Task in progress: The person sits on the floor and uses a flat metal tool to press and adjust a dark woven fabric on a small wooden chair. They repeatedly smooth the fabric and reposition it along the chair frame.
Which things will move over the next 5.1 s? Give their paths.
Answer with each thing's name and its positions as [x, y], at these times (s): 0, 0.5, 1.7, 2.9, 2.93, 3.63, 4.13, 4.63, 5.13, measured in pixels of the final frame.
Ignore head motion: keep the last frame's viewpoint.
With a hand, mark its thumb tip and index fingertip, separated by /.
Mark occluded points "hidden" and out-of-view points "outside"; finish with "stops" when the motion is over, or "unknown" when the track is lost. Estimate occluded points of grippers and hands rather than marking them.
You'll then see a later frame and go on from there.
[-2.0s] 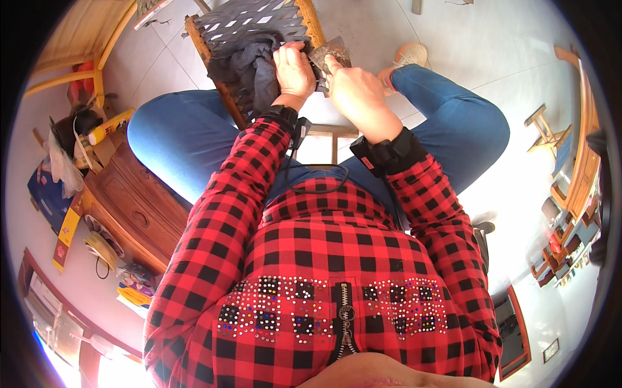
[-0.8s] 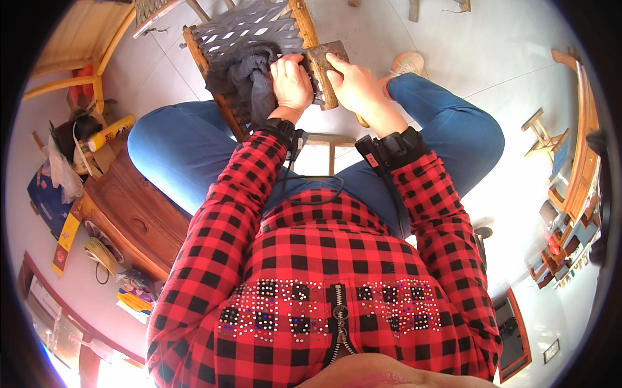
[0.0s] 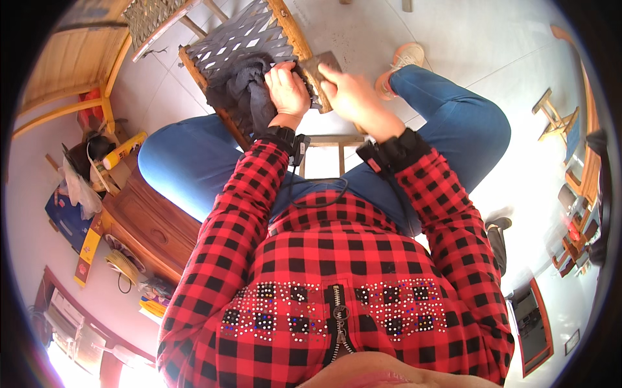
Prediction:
metal cleaver with wooden handle: [324, 71] [327, 74] [329, 89] [324, 84] [324, 84] [337, 79] [335, 75] [334, 72] [330, 77]
right hand: [324, 82]/[319, 67] [325, 80]/[323, 64] [329, 99]/[327, 83] [323, 95]/[319, 76] [322, 93]/[319, 74] [337, 92]/[335, 74] [335, 88]/[333, 70] stops

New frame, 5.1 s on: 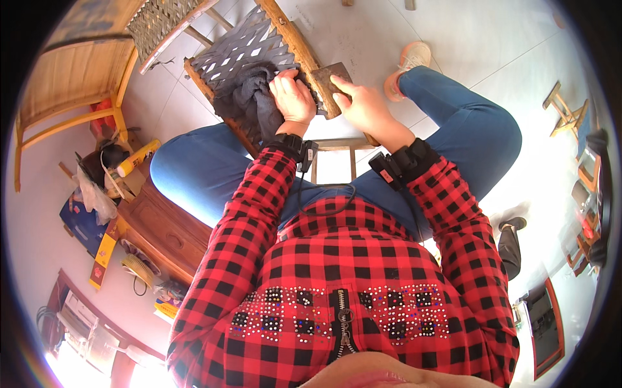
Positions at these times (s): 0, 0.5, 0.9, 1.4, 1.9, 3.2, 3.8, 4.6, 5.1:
metal cleaver with wooden handle: [334, 82] [324, 77] [327, 75] [327, 70] [331, 72] [322, 70] [322, 60] [322, 50] [323, 62]
left hand: [298, 81]/[296, 72] [299, 81]/[298, 71] [302, 80]/[300, 71] [308, 78]/[306, 72] [310, 79]/[308, 70] [303, 82]/[301, 73] stops
right hand: [336, 94]/[333, 76] [326, 91]/[322, 74] [329, 91]/[328, 73] [328, 87]/[326, 69] [330, 81]/[327, 65] [321, 79]/[320, 64] [316, 69]/[316, 54] [316, 53]/[318, 40] [323, 68]/[324, 51]

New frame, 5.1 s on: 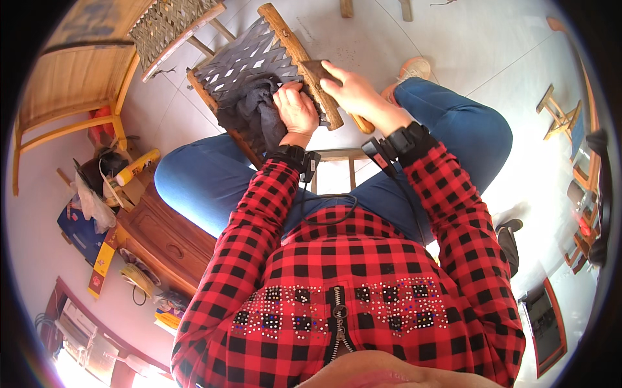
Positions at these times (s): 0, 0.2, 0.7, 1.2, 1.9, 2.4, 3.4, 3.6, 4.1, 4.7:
metal cleaver with wooden handle: [323, 76] [327, 85] [314, 63] [308, 55] [308, 59] [305, 50] [313, 59] [315, 56] [321, 57] [314, 47]
right hand: [323, 81]/[324, 65] [325, 93]/[325, 76] [310, 71]/[309, 54] [304, 60]/[304, 45] [305, 70]/[302, 52] [299, 62]/[297, 43] [307, 63]/[307, 48] [309, 62]/[312, 46] [316, 64]/[319, 50] [307, 55]/[309, 41]

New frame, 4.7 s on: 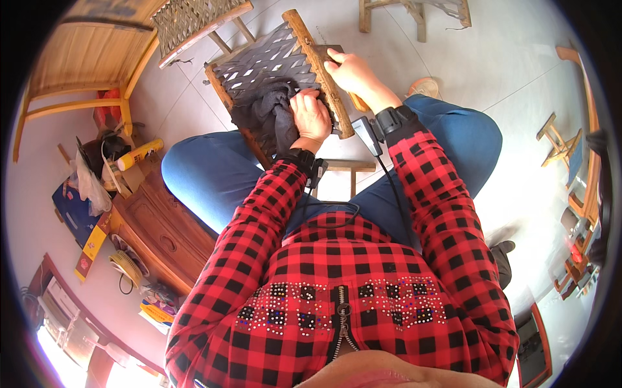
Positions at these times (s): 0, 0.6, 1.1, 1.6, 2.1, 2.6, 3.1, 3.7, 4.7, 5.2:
metal cleaver with wooden handle: [332, 58] [335, 75] [374, 43] [356, 72] [332, 120] [336, 119] [336, 111] stops
dark gray cloth: [267, 112] [268, 112] [261, 101] [288, 97] [292, 75] [304, 80] [312, 77] [304, 99] [297, 52] [265, 81]
left hand: [317, 102]/[317, 92] [320, 99]/[319, 91] [292, 100]/[283, 87] [277, 53]/[268, 47] [288, 47]/[286, 39] [326, 93]/[326, 92] [305, 74]/[314, 61] [328, 119]/[334, 114] [313, 57]/[311, 41] [249, 40]/[249, 31]
right hand: [325, 65]/[328, 51] [334, 86]/[332, 68] [370, 50]/[376, 31] [341, 74]/[357, 64] [322, 108]/[325, 122] [338, 102]/[330, 112] [335, 92]/[327, 107] [342, 86]/[329, 107] [320, 108]/[334, 103] [322, 115]/[335, 106]

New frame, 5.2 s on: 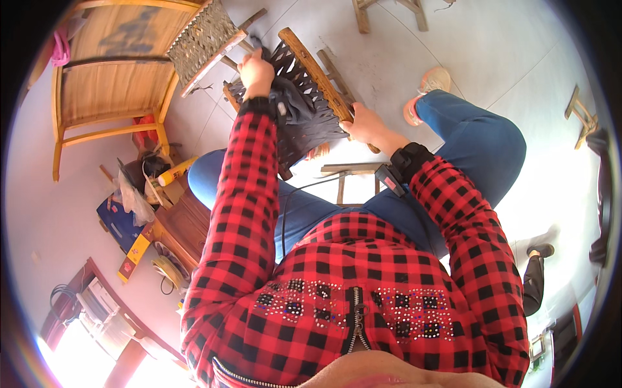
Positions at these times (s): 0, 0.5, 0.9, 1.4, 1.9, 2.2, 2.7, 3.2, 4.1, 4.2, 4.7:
metal cleaver with wooden handle: [357, 118] [368, 149] [357, 76] [353, 71] [350, 57] [347, 63] [341, 52] [341, 55] [340, 69] [342, 71] [346, 73]
dark gray cloth: [285, 97] [273, 105] [278, 103] stops
wooden stool with dark woven seat: [292, 102] [297, 110] stops
left hand: [263, 60]/[261, 51] [326, 81]/[299, 66] [355, 96]/[323, 76] unknown
right hand: [342, 124]/[354, 114] [350, 142]/[361, 131] [363, 90]/[360, 75] [354, 79]/[350, 66] [349, 72]/[345, 57] [347, 72]/[344, 58] [342, 67]/[339, 54] [343, 69]/[339, 55] [341, 77]/[339, 63] [342, 82]/[340, 67] [346, 84]/[342, 70]

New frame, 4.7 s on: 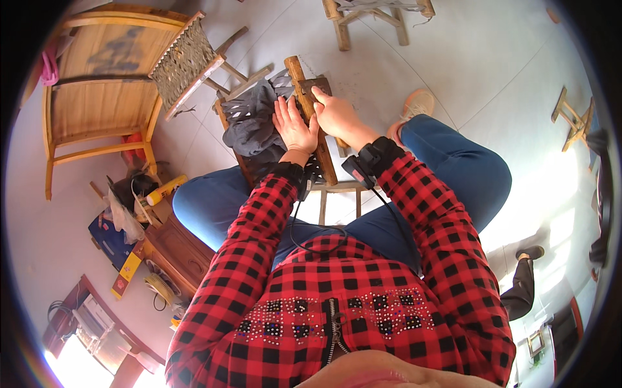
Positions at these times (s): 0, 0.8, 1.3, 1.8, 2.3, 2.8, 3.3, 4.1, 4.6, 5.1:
metal cleaver with wooden handle: [318, 93] [317, 90] [315, 87] [309, 73] [313, 64] [310, 77] [312, 81] [323, 93] [330, 91] [331, 92]
right hand: [318, 104]/[315, 89] [317, 99]/[314, 84] [317, 99]/[316, 85] [309, 81]/[307, 68] [306, 70]/[306, 58] [313, 94]/[309, 79] [314, 95]/[310, 80] [326, 107]/[322, 91] [331, 101]/[327, 85] [331, 104]/[329, 90]

